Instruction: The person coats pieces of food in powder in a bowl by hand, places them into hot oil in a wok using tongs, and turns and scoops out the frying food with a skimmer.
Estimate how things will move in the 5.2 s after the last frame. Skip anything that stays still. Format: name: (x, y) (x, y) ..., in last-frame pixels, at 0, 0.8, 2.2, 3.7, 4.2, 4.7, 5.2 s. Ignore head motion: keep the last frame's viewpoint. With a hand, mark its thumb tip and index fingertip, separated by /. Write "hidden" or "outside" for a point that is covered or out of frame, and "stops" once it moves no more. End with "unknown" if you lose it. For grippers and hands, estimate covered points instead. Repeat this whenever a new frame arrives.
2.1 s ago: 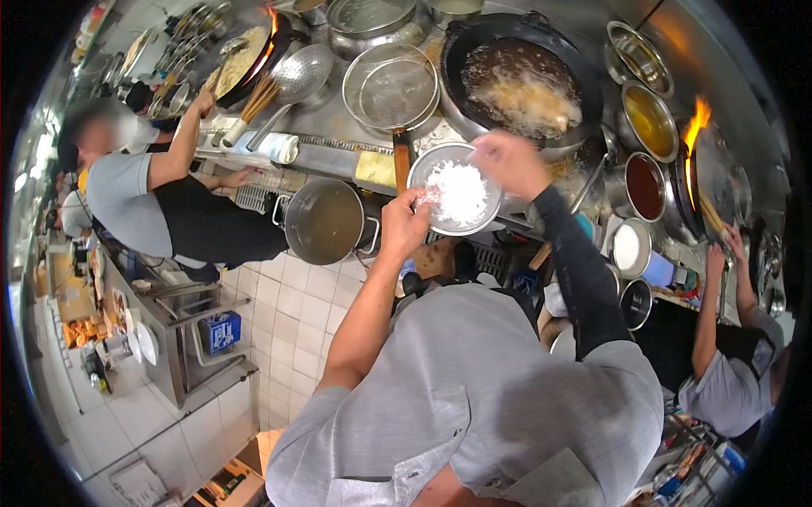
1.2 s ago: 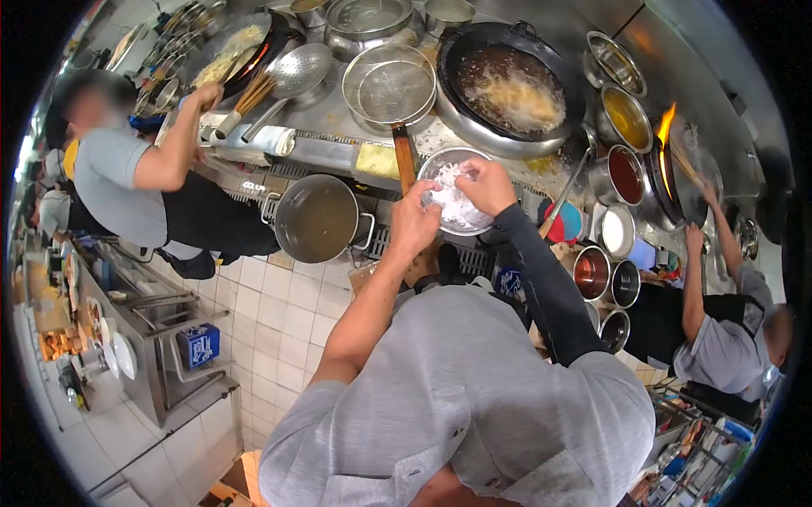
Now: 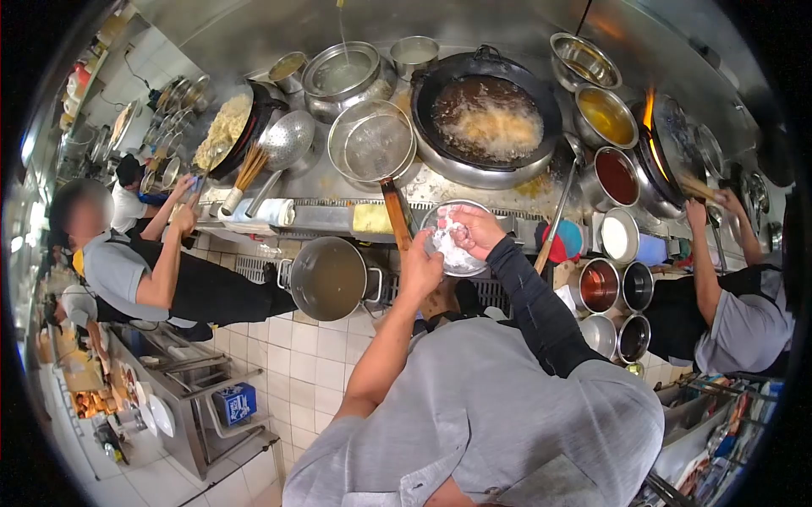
steel bowl of white powder: (458, 238) (462, 224) (314, 416) hidden hidden hidden hidden
powder-coated food piece: (447, 226) (452, 207) (462, 114) hidden hidden hidden hidden
left hand: (436, 254)/(432, 234) (437, 240)/(430, 219) (332, 438)/(315, 436) (314, 214)/(312, 208) (338, 112)/(337, 116) (327, 99)/(330, 100) (329, 101)/(332, 100)
right hand: (453, 212)/(445, 213) (462, 199)/(451, 196) (458, 115)/(457, 115) (347, 73)/(353, 71) (326, 81)/(329, 79) (319, 96)/(323, 98) (348, 82)/(346, 82)

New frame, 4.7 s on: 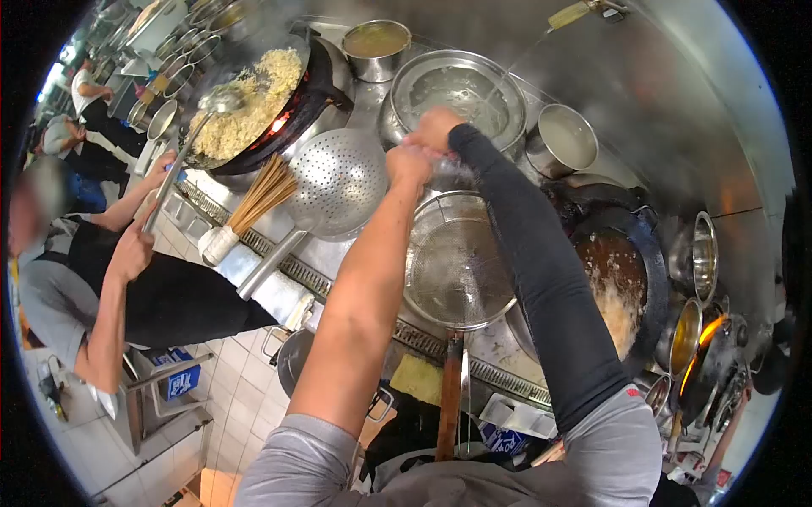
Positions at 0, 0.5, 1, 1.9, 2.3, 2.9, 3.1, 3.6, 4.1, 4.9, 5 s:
white towel: hidden hidden hidden hidden hidden hidden hidden (491, 409) (485, 436) (492, 476) (488, 459)
left hand: (427, 153)/(430, 155) (428, 156)/(433, 155) (415, 154)/(415, 161) (420, 181)/(419, 174) (396, 240)/(396, 221) (366, 444)/(369, 420) (377, 468)/(385, 456) (438, 456)/(444, 444) (455, 484)/(452, 487) (472, 495)/(476, 495) (461, 468)/(467, 466)
right hand: (417, 139)/(419, 141) (467, 136)/(464, 131) (464, 118)/(466, 116) (444, 137)/(450, 142) (416, 169)/(417, 161) (404, 459)/(412, 449) outside (482, 416)/(486, 410) (490, 447)/(482, 443) (480, 485)/(465, 479) (476, 479)/(465, 471)

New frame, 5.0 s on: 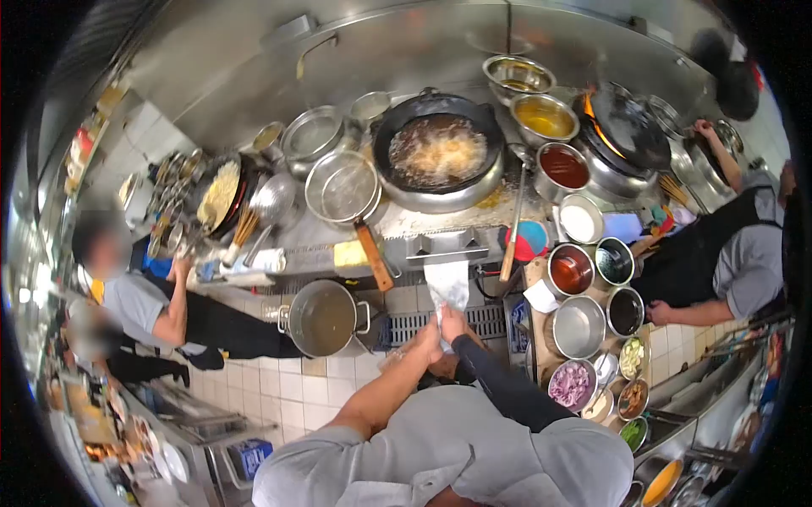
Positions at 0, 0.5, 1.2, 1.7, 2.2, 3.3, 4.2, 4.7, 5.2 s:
wire strainer with wooden handle: (348, 202) (348, 200) (282, 159) (309, 185) (334, 203) (342, 209) stops
fine mesh skimmer with metal handle: (348, 193) (348, 193) (360, 153) (459, 102) (463, 112) (436, 138) (358, 121) (402, 102) (476, 132)
left hand: (436, 315)/(448, 317) (364, 257)/(378, 261) (300, 244)/(297, 237) (319, 259)/(321, 254) (355, 262)/(357, 256) (357, 273)/(360, 269) (352, 271)/(357, 270) (338, 284)/(358, 283) (449, 291)/(446, 289)
right hand: (441, 305)/(442, 316) (388, 247)/(386, 255) (335, 186)/(339, 177) (470, 170)/(469, 155) (483, 163)/(476, 154) (478, 196)/(473, 185) (374, 183)/(373, 170) (430, 170)/(426, 156) (490, 197)/(484, 181)

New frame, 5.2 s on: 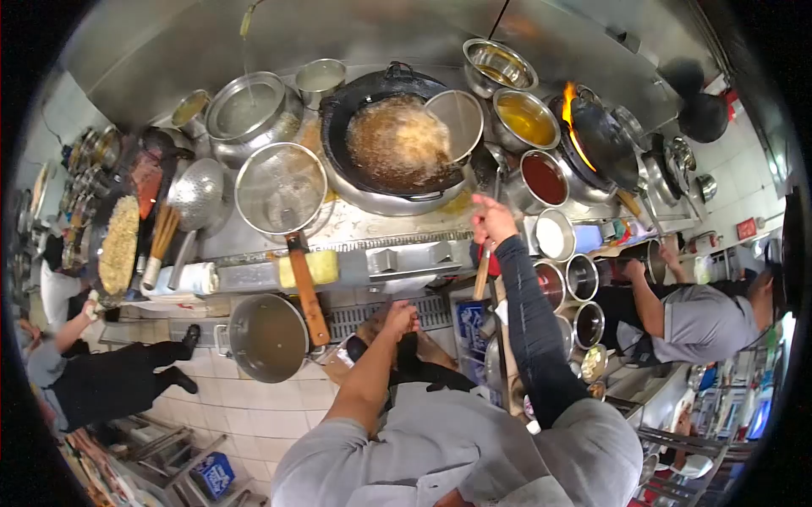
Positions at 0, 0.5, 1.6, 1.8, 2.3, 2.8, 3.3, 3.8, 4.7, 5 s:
fine mesh skimmer with metal handle: (454, 127) (428, 143) (461, 118) (448, 133) (437, 130) (420, 123) (406, 152) (420, 134) (480, 137) (471, 131)
white towel: hidden hidden hidden hidden hidden (411, 296) (403, 304) stops
left hand: (414, 307)/(407, 302) (452, 280)/(458, 276) (457, 280)/(462, 277) (457, 281)/(462, 278) (426, 271)/(417, 276) (417, 324)/(412, 326) (387, 328)/(391, 327) (387, 340)/(376, 333) (373, 337)/(374, 335) (375, 339)/(372, 338)
right hand: (484, 221)/(475, 198) (480, 227)/(472, 214) (497, 212)/(496, 195) (490, 225)/(486, 208) (503, 223)/(494, 207) (465, 194)/(459, 183) (468, 226)/(459, 213) (462, 225)/(459, 204) (504, 223)/(498, 205) (496, 222)/(490, 205)

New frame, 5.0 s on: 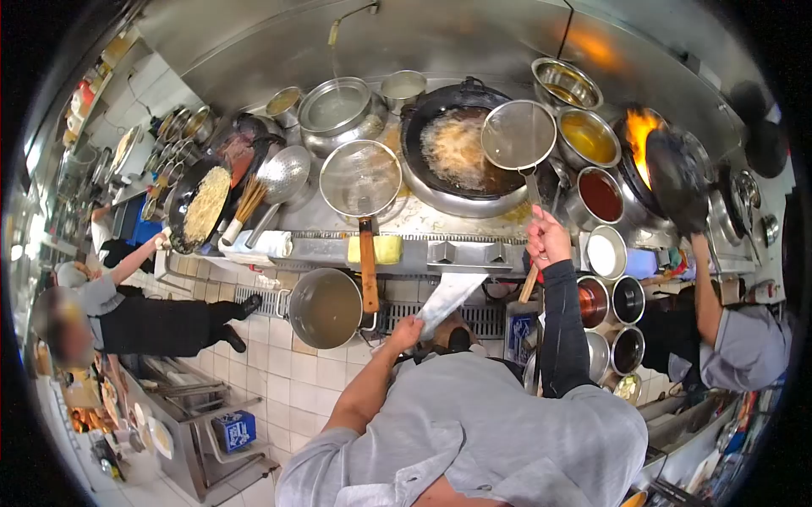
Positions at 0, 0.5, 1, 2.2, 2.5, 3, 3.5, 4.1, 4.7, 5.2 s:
fine mesh skimmer with metal handle: (519, 138) (387, 129) (388, 119) (508, 143) (479, 149) (494, 148) (498, 137) (511, 135) (449, 93) (360, 123)
white towel: (448, 298) (441, 296) (440, 302) (447, 299) (445, 300) (444, 302) (445, 300) (446, 301) (437, 299) (420, 317)
right hand: (536, 221)/(535, 207) (393, 167)/(393, 155) (433, 219)/(432, 199) (517, 214)/(516, 201) (505, 210)/(503, 201) (531, 229)/(526, 212) (531, 224)/(527, 202) (543, 225)/(541, 204) (479, 194)/(477, 176) (393, 202)/(390, 184)

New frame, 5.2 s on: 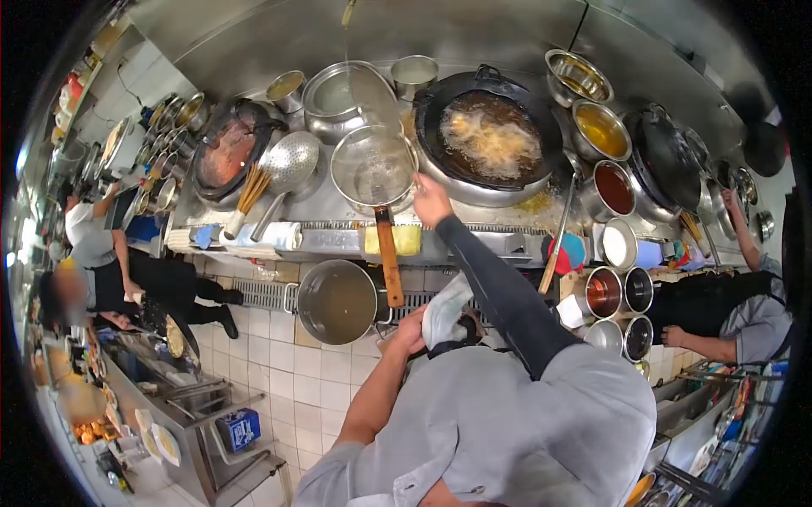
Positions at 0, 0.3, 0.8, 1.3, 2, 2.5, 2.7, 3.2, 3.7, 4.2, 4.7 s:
fine mesh skimmer with metal handle: (376, 108) (375, 166) stops
white towel: (447, 311) (455, 317) (484, 282) (502, 249) (466, 246) (530, 280) (514, 257) (496, 289) (493, 274) (486, 289) (491, 287)
left hand: (432, 310)/(444, 303) (455, 314)/(459, 305) (482, 288)/(495, 293) (512, 258)/(505, 252) (461, 235)/(452, 236) (514, 289)/(517, 286) (504, 299)/(505, 294) (489, 286)/(493, 289) (479, 271)/(493, 270) (478, 267)/(499, 270) (484, 279)/(493, 276)
right hand: (418, 191)/(415, 173) (406, 243)/(403, 235) (480, 292)/(479, 282) (527, 325)/(521, 321) (498, 303)/(492, 297) (541, 277)/(539, 272) (531, 242)/(534, 238) (504, 287)/(500, 286) (490, 279)/(488, 274) (546, 249)/(547, 264) (493, 278)/(483, 276)

